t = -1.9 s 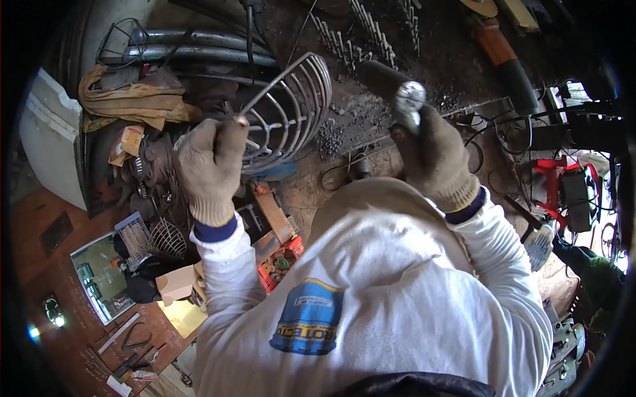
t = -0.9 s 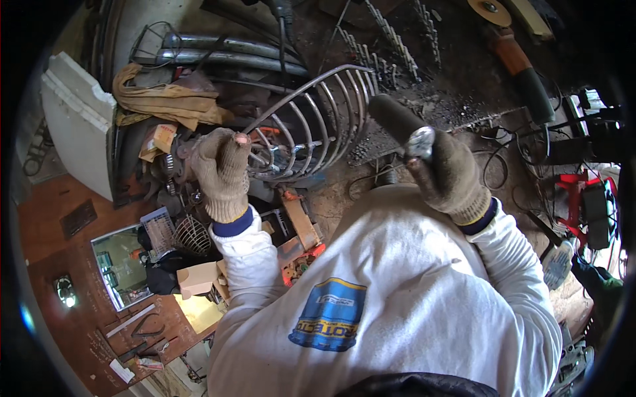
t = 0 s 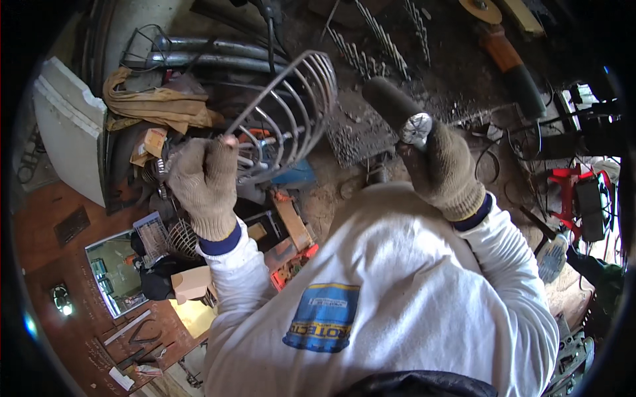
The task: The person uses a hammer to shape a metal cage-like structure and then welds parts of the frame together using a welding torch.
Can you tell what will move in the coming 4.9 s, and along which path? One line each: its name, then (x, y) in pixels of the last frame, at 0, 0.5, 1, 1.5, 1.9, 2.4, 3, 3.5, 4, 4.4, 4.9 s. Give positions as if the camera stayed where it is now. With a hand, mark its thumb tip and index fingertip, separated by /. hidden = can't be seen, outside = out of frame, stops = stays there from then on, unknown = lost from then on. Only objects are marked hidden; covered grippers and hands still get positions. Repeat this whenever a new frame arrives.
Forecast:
curved metal wire cage: (283, 121) (296, 123) (324, 140) (280, 100) (279, 117) (290, 116) (288, 118) (287, 122) (297, 112) stops
metal-handled hammer: (409, 124) (437, 95) (417, 104) (411, 70) (402, 112) (347, 142) (345, 134) (339, 138) (350, 137) (350, 133) (353, 129)
left hand: (231, 130)/(214, 153) (190, 145)/(203, 135) (278, 189)/(259, 151) (235, 143)/(248, 129) (256, 153)/(233, 129) (276, 145)/(253, 118) (275, 148)/(255, 117) (278, 150)/(251, 118) (286, 144)/(264, 111) (284, 141)/(259, 107) (283, 140)/(255, 112)
right hand: (407, 147)/(413, 119) (416, 115)/(419, 106) (412, 69)/(397, 100) (384, 89)/(387, 57) (391, 143)/(394, 117) (359, 164)/(354, 142) (355, 158)/(352, 133) (350, 163)/(350, 138) (363, 161)/(361, 141) (354, 158)/(352, 132) (361, 155)/(362, 133)

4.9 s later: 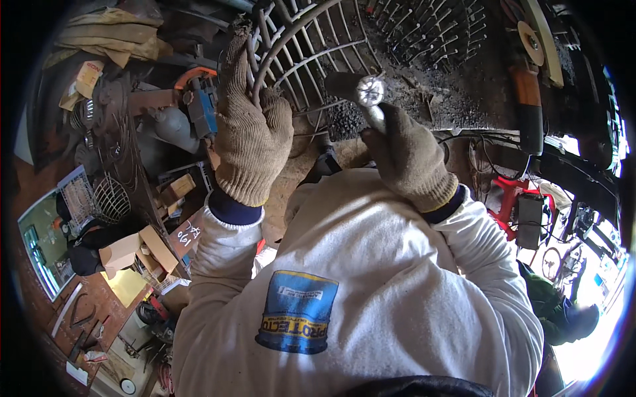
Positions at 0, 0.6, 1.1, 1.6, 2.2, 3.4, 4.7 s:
curved metal wire cage: (310, 55) (301, 57) (283, 59) (320, 71) (346, 117) (331, 144) (337, 115)
metal-handled hammer: (368, 99) (382, 98) (446, 55) (508, 28) (488, 82) (450, 117) (401, 144)
left hand: (274, 91)/(249, 41) (257, 94)/(237, 46) (221, 93)/(237, 74) (160, 111)/(193, 51) (201, 112)/(213, 105) (301, 110)/(253, 114) (328, 81)/(270, 93)
right hand: (370, 134)/(376, 108) (377, 128)/(382, 103) (399, 100)/(427, 38) (474, 33)/(467, 27) (471, 66)/(457, 71) (431, 142)/(443, 111) (400, 171)/(420, 134)

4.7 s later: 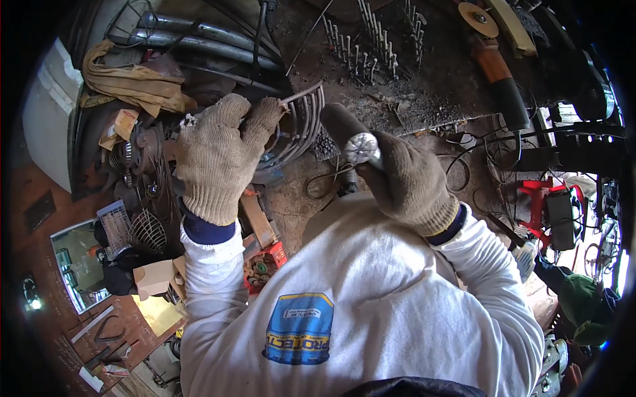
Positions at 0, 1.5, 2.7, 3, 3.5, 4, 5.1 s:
curved metal wire cage: (293, 129) (283, 130) (280, 121) (270, 122) (270, 118) (228, 134) (297, 118)
metal-handled hammer: (360, 145) (327, 141) (366, 155) (334, 129) (339, 144) (357, 122) (354, 142)
left hand: (278, 106)/(247, 122) (267, 113)/(241, 122) (261, 105)/(242, 122) (251, 105)/(228, 117) (254, 102)/(231, 119) (196, 122)/(185, 134) (278, 95)/(247, 114)
right hand: (367, 169)/(374, 132) (347, 164)/(348, 129) (348, 164)/(352, 124) (348, 152)/(352, 127) (330, 152)/(341, 124) (357, 147)/(363, 122) (355, 155)/(365, 128)

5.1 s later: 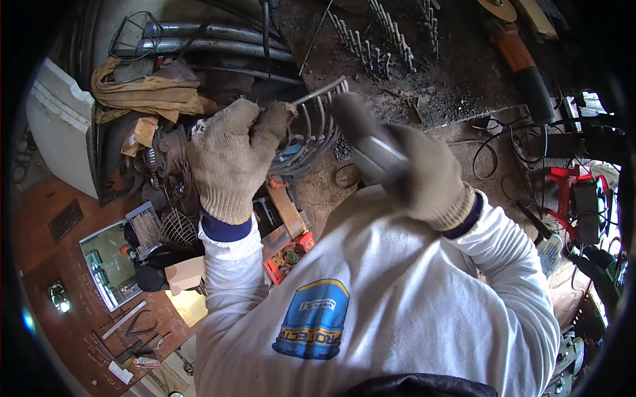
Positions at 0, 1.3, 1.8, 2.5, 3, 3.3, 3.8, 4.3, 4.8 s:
curved metal wire cage: (308, 127) (297, 119) (298, 124) (308, 128) (286, 117) (268, 110) (273, 113) (286, 127) (273, 146)
metal-handled hammer: (370, 147) (394, 116) (373, 133) (379, 113) (422, 112) (438, 116) (434, 112) (422, 82) (408, 96)
left hand: (285, 107)/(258, 127) (256, 104)/(241, 113) (259, 111)/(245, 119) (276, 111)/(254, 116) (227, 104)/(223, 114) (168, 116)/(185, 102) (193, 104)/(199, 90) (208, 121)/(209, 120) (230, 249)/(218, 172)
right hand: (372, 160)/(381, 131) (392, 147)/(405, 136) (381, 159)/(388, 133) (386, 149)/(396, 129) (413, 135)/(418, 130) (426, 128)/(426, 124) (423, 123)/(426, 125) (408, 99)/(407, 101) (406, 67)/(383, 72)

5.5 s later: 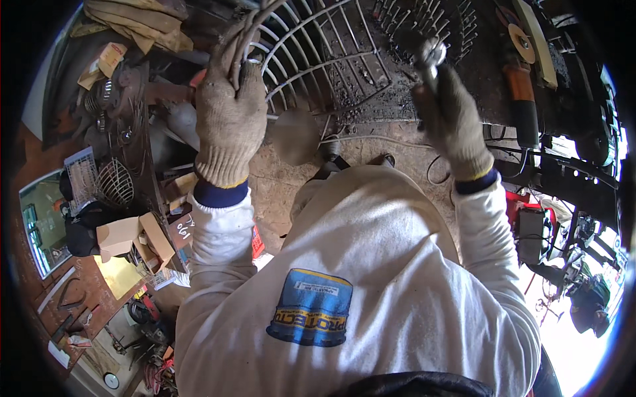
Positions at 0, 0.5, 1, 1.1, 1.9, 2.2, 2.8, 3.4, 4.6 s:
curved metal wire cage: (313, 55) (339, 50) (343, 51) (343, 49) (340, 44) (337, 40) stops
metal-handled hammer: (427, 65) (367, 107) (358, 96) (374, 91) (347, 91) (349, 88) (362, 74) (347, 91) (361, 84)
left hand: (254, 66)/(249, 28) (292, 60)/(289, 31) (295, 63)/(290, 33) (294, 64)/(291, 33) (283, 60)/(276, 38) (293, 52)/(285, 26) (291, 54)/(283, 29) (293, 57)/(283, 33) (288, 52)/(277, 32)
right hand: (417, 90)/(423, 73) (373, 131)/(372, 111) (365, 119)/(362, 98) (371, 120)/(371, 93) (354, 117)/(357, 101) (358, 113)/(365, 102) (364, 104)/(366, 91) (357, 114)/(361, 108) (360, 111)/(370, 108)

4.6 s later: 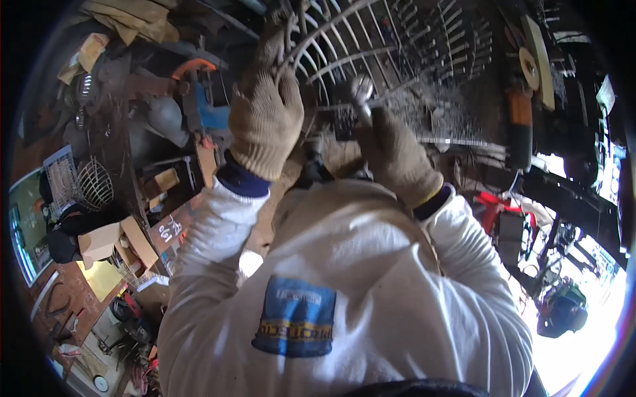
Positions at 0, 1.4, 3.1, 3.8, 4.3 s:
curved metal wire cage: (343, 52) (340, 53) (434, 87) (428, 93) (418, 86)
metal-handled hammer: (362, 100) (488, 73) (517, 90) (515, 92) (502, 91)
left hand: (289, 62)/(278, 38) (263, 65)/(273, 58) (388, 108)/(358, 88) (379, 56)/(375, 50) (335, 45)/(341, 28)
right hand: (359, 131)/(368, 126) (476, 62)/(478, 40) (515, 54)/(503, 58) (498, 80)/(493, 79) (489, 80)/(481, 81)

